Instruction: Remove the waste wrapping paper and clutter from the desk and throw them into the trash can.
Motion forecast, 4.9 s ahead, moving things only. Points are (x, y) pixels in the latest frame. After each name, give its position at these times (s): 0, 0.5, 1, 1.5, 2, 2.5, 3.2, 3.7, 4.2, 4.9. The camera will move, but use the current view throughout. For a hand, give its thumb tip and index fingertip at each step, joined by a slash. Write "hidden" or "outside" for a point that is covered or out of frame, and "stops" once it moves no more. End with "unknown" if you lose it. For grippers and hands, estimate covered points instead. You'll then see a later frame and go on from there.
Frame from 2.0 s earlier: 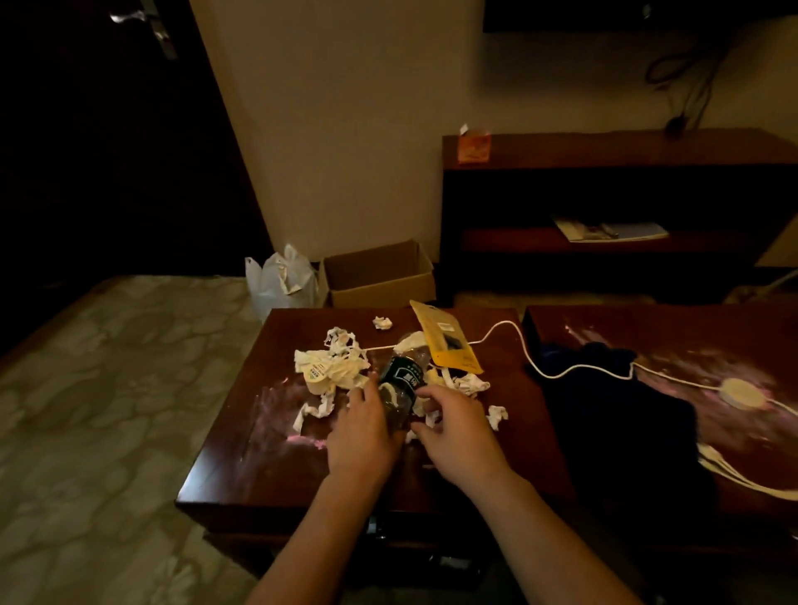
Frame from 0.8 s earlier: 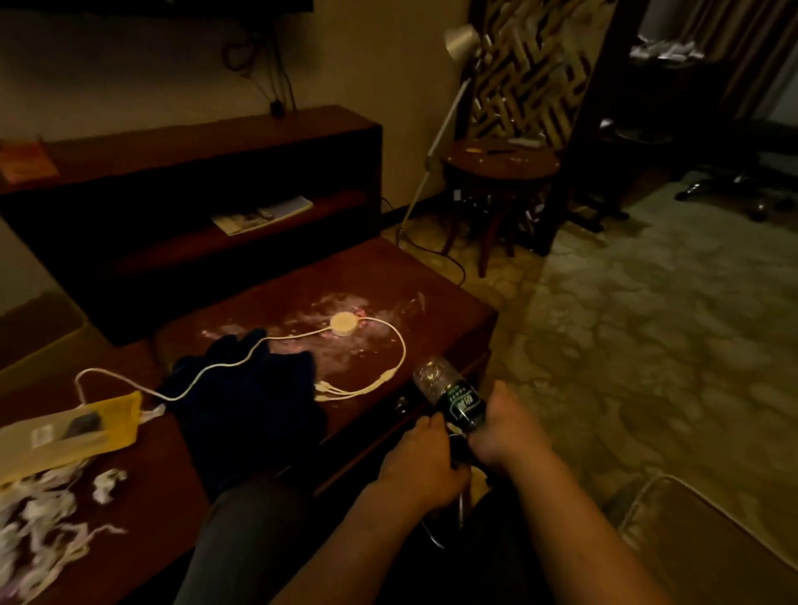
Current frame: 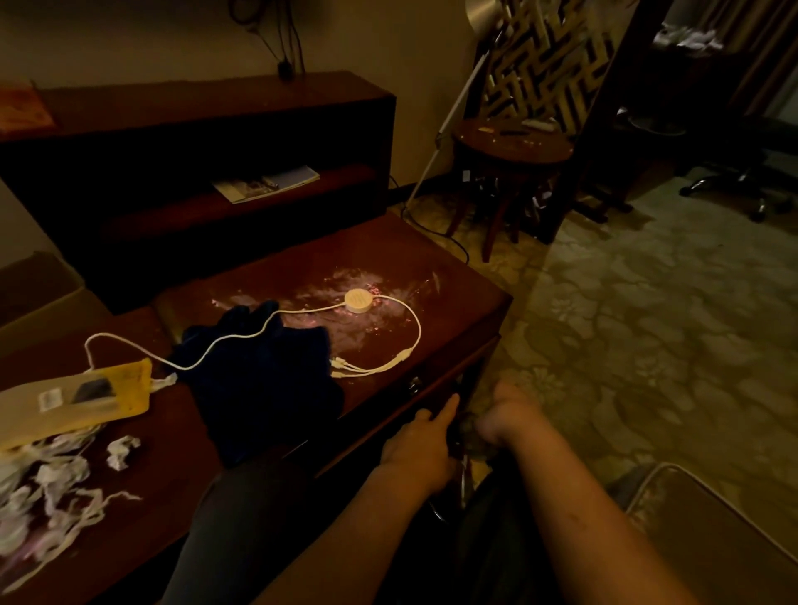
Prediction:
small crumpled white tissue wad: (122, 452) (122, 452) (121, 451) (121, 450) (155, 417) (427, 384) hidden hidden hidden hidden
twisted white tissue with bunched end: (57, 484) (57, 484) (40, 484) (27, 483) (71, 451) (102, 474) (102, 474) (170, 433) (114, 457) (203, 393)
left hand: (455, 458)/(454, 391) (418, 444)/(416, 368) (144, 463)/(114, 387) (72, 482)/(74, 458) (88, 440)/(98, 417) (404, 400)/(419, 389) (446, 422)/(448, 415) (182, 434)/(180, 407) (122, 463)/(131, 438) (199, 406)/(215, 392)
right hand: (470, 427)/(494, 385) (422, 397)/(425, 379) (131, 460)/(116, 435) (111, 460)/(101, 460) (131, 426)/(132, 423) (412, 381)/(418, 388) (466, 413)/(464, 402) (199, 431)/(193, 411) (139, 451)/(114, 452) (224, 394)/(203, 394)

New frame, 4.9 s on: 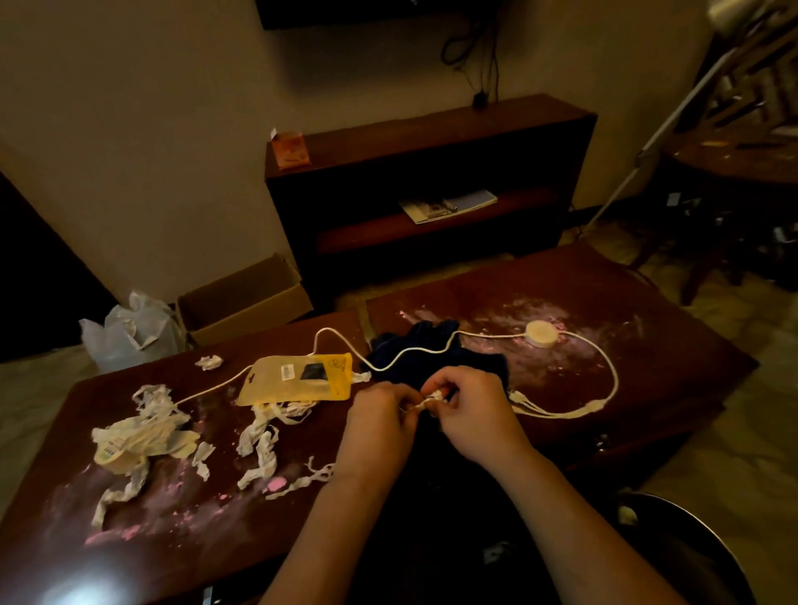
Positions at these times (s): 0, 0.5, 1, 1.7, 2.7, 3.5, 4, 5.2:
twisted white tissue with bunched end: (431, 398) (668, 530) hidden hidden hidden hidden hidden hidden
thin twisted white tissue strip: (302, 480) (302, 480) (302, 480) (367, 466) (650, 500) hidden hidden hidden
crumpled white tissue strip: (261, 462) (261, 462) (261, 462) (261, 462) (261, 462) (261, 462) (279, 446) (538, 412)
left hand: (414, 405)/(428, 396) (624, 477)/(645, 484) (703, 540)/(717, 519) (372, 475)/(360, 432) (618, 451)/(649, 450) (597, 449)/(611, 438) (301, 459)/(269, 425) (507, 409)/(516, 419)
right hand: (436, 400)/(421, 396) (689, 499)/(687, 494) (741, 537)/(741, 509) (376, 465)/(373, 434) (665, 480)/(669, 486) (663, 479)/(657, 475) (328, 449)/(326, 437) (525, 414)/(517, 413)

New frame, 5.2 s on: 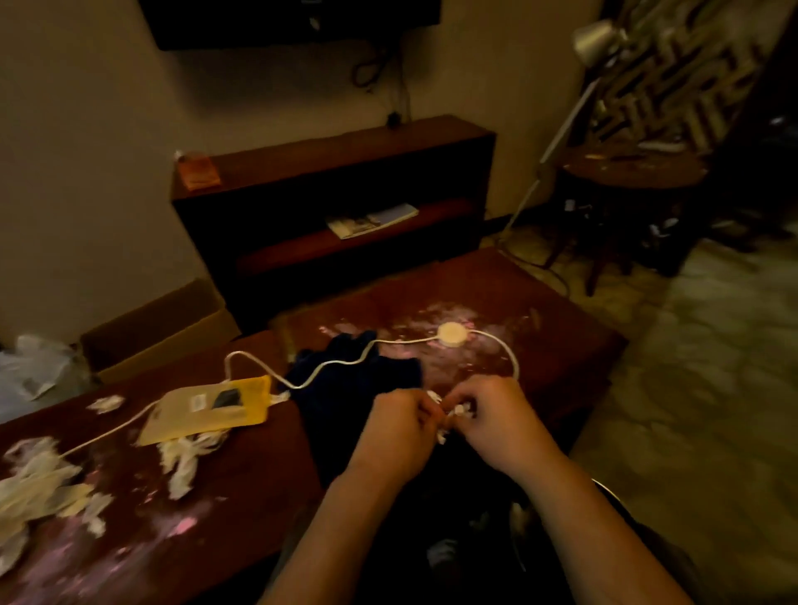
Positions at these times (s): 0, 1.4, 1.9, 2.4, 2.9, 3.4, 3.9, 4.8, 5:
short crumpled white tissue piece: (183, 469) (186, 460) (234, 446) hidden hidden hidden hidden hidden hidden
large crumpled white tissue wad: (206, 442) (206, 442) (206, 442) (206, 442) (206, 442) (206, 442) (235, 447) (252, 438) (275, 430)
left hand: (431, 414)/(439, 422) (222, 466)/(214, 445) (273, 441)/(285, 416) (541, 475)/(556, 438) (607, 511)/(604, 468) (359, 418)/(359, 388) (251, 453)/(247, 429) (240, 437)/(243, 426) (264, 432)/(244, 413)
right hand: (447, 417)/(439, 417) (233, 489)/(217, 442) (270, 440)/(259, 420) (559, 474)/(562, 470) (612, 489)/(611, 479) (375, 427)/(361, 423) (266, 445)/(263, 436) (261, 466)/(256, 424) (281, 437)/(275, 430)

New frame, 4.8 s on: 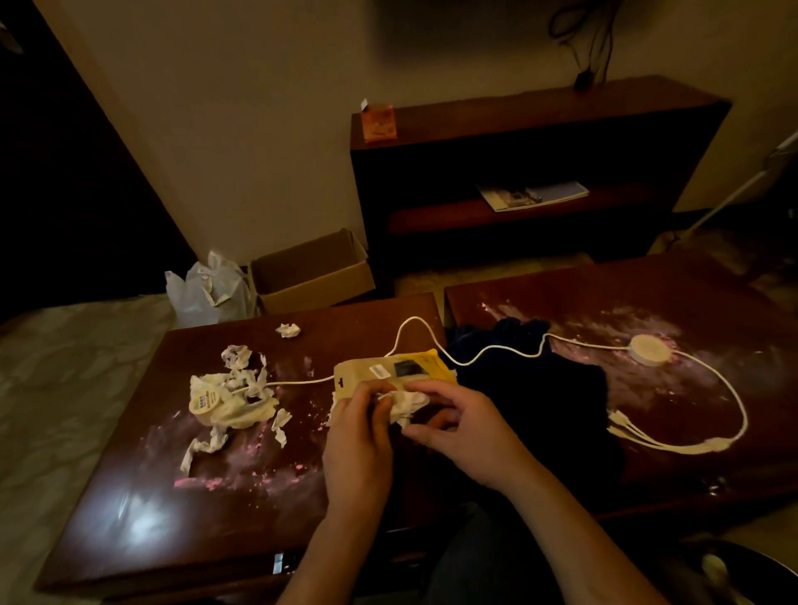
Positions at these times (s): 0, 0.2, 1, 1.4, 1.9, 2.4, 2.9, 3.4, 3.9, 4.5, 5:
yellow plastic packaging pouch: (393, 373) (393, 373) (393, 373) (393, 373) (393, 373) (393, 373) (393, 373) (393, 373) (388, 373) (384, 367) (401, 351)
large crumpled white tissue wad: (407, 405) (427, 404) (574, 403) outside outside hidden hidden hidden hidden hidden hidden
narrow curled white paper strip: hidden hidden (347, 413) (347, 413) (347, 413) (347, 413) (347, 413) (347, 413) (363, 371) (337, 343) (328, 343)
left hand: (389, 400)/(395, 390) (412, 401)/(398, 377) (561, 415)/(553, 422) (779, 520)/(781, 487) outside (577, 426)/(576, 411) (378, 432)/(368, 404) (373, 414)/(376, 387) (348, 385)/(353, 380) (326, 357)/(326, 348) (320, 350)/(325, 346)
right hand: (407, 435)/(405, 391) (426, 410)/(422, 402) (575, 402)/(563, 392) outside outside (606, 443)/(571, 439) (409, 432)/(394, 421) (408, 417)/(394, 418) (425, 404)/(408, 407) (421, 395)/(408, 376) (386, 420)/(405, 375)

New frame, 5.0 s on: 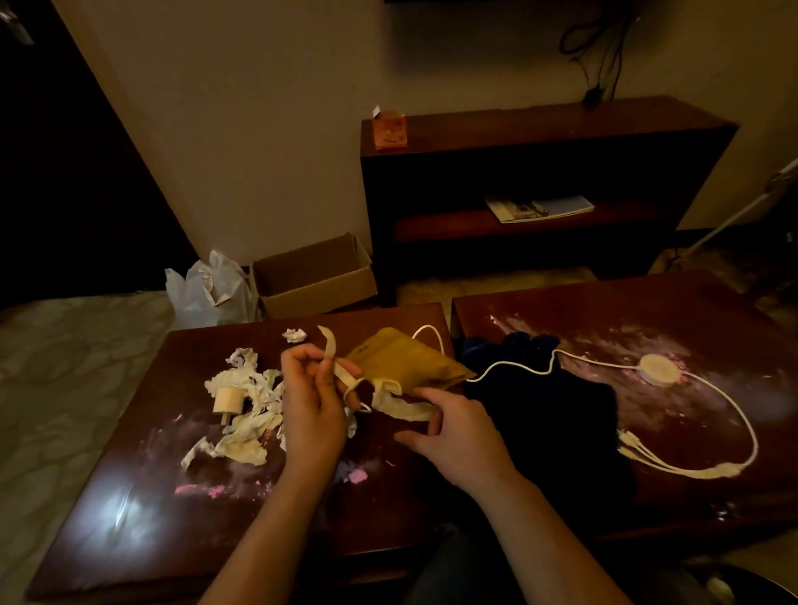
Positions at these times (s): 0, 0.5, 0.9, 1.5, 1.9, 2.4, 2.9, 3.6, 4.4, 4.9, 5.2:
yellow plastic packaging pouch: (407, 361) (449, 355) (410, 383) (550, 383) outside outside stops
long flat white tissue piece: (401, 404) (401, 404) (401, 404) (401, 404) (401, 404) (401, 404) (404, 426) (407, 418) outside hidden hidden
narrow curled white paper strip: (330, 349) (349, 365) (354, 351) (382, 365) stops
white charging cable with plug and round reel: (501, 363) (509, 367) (502, 364) (511, 363) (518, 362) stops
left hand: (325, 359)/(331, 355) (337, 354)/(351, 351) (335, 345)/(347, 341) (505, 371)/(496, 329) (788, 531)/outside (785, 578)/(792, 551) (445, 428)/(446, 410) (399, 424)/(415, 417) (797, 578)/outside (773, 579)/outside (610, 467)/(631, 465)
right hand: (391, 431)/(409, 385) (412, 389)/(447, 391) (445, 383)/(457, 387) (595, 402)/(610, 419) outside outside (466, 437)/(462, 403) (412, 422)/(409, 391) outside outside (638, 483)/(635, 503)

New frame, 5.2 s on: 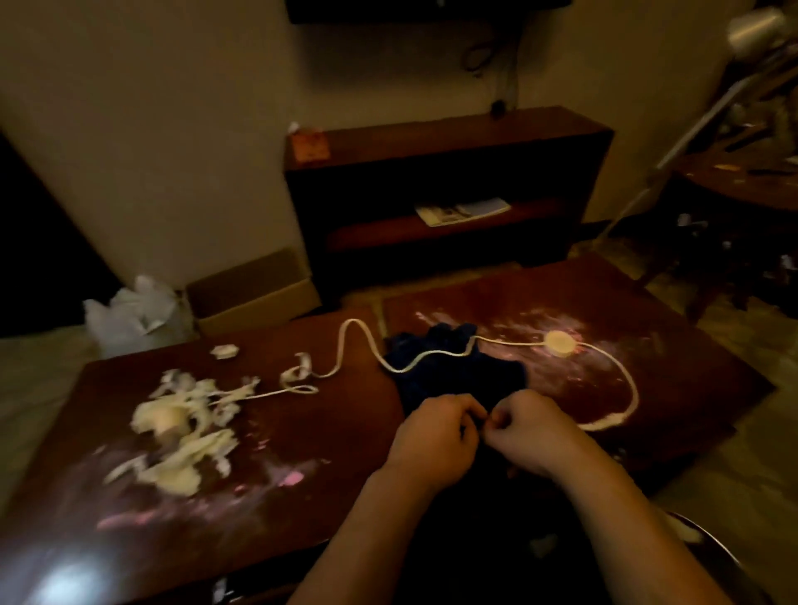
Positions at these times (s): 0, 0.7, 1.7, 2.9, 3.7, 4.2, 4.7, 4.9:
yellow plastic packaging pouch: (650, 535) (650, 535) (650, 535) (650, 535) (610, 533) (620, 551) hidden hidden
large ragged cream tissue: (178, 465) (124, 476) (237, 442) (660, 512) hidden hidden hidden hidden
left hand: (469, 423)/(487, 418) (159, 475)/(153, 463) (232, 441)/(224, 411) (618, 493)/(627, 460) (548, 524)/(620, 497) (585, 520)/(640, 492) (354, 438)/(366, 432) (210, 460)/(207, 427)
right hand: (488, 431)/(488, 448) (173, 478)/(154, 453) (255, 416)/(250, 415) (702, 487)/(686, 484) (648, 561)/(623, 523) (635, 539)/(618, 517) (370, 450)/(357, 450) (241, 458)/(225, 433)

